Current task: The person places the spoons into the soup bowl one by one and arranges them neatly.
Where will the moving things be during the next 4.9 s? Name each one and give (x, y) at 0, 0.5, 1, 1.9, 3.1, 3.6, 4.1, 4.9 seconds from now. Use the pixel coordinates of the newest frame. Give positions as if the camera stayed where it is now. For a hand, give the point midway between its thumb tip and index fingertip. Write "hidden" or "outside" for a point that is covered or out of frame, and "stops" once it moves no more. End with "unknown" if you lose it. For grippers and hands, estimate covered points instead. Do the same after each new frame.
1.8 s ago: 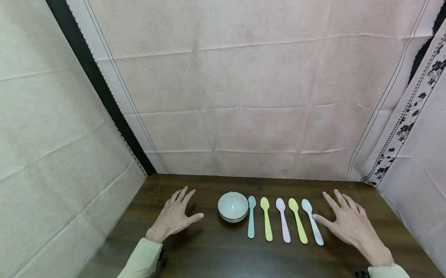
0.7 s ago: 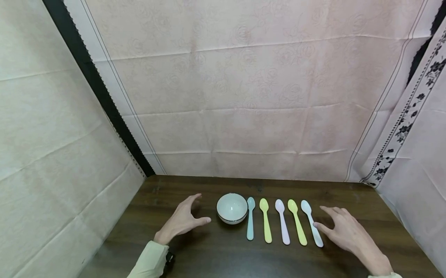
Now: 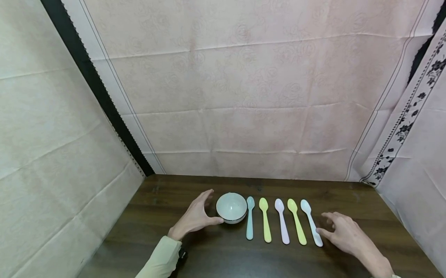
pale blue plastic spoon: (311, 222) (311, 222) (311, 222) (311, 222) (310, 222) (313, 219) (307, 217) (290, 213)
left hand: (217, 204) (226, 205) stops
right hand: (317, 221) (316, 226) (315, 230) (313, 231) (311, 232) (314, 229) (309, 225) (292, 222)

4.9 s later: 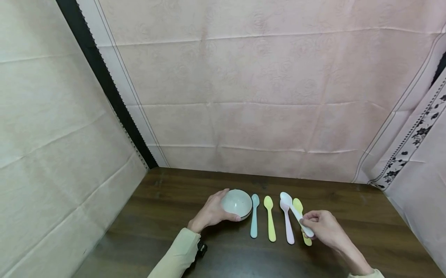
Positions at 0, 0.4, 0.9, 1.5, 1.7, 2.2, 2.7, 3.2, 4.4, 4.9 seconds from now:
pale blue plastic spoon: (297, 214) (291, 214) (284, 214) (277, 214) (275, 213) (270, 216) (264, 218) (259, 218) (247, 215) (244, 214)
right hand: (299, 223) (293, 224) (287, 224) (280, 224) (278, 223) (271, 225) (266, 227) (261, 227) (248, 221) (244, 220)

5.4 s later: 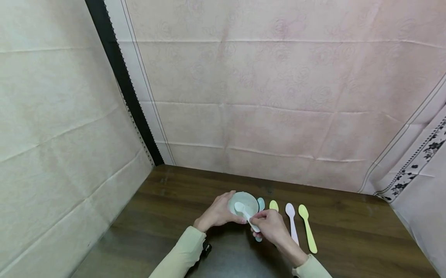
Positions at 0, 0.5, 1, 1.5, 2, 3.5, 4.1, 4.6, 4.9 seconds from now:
right hand: (248, 221) (247, 221) (248, 222) (251, 225) (257, 228) (286, 236) (297, 236) (306, 235) (310, 235)

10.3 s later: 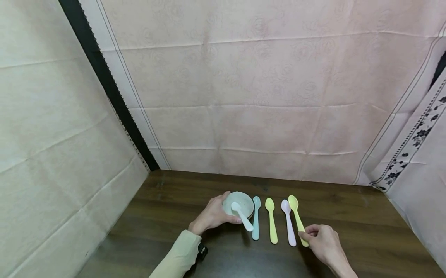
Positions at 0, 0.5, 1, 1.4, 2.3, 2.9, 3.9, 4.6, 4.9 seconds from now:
yellow-green plastic spoon: (298, 220) (296, 220) (292, 219) (288, 217) (274, 214) (267, 214) (260, 213) (253, 214) (249, 215)
right hand: (298, 233) (296, 232) (294, 228) (290, 228) (278, 224) (271, 223) (264, 222) (257, 222) (253, 221)

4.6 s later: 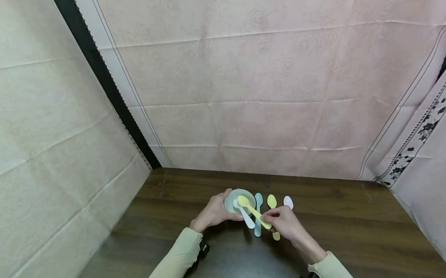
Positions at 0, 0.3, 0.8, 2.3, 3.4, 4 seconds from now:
right hand: (259, 220) (255, 219) (252, 218) (256, 217) (271, 218) (280, 221)

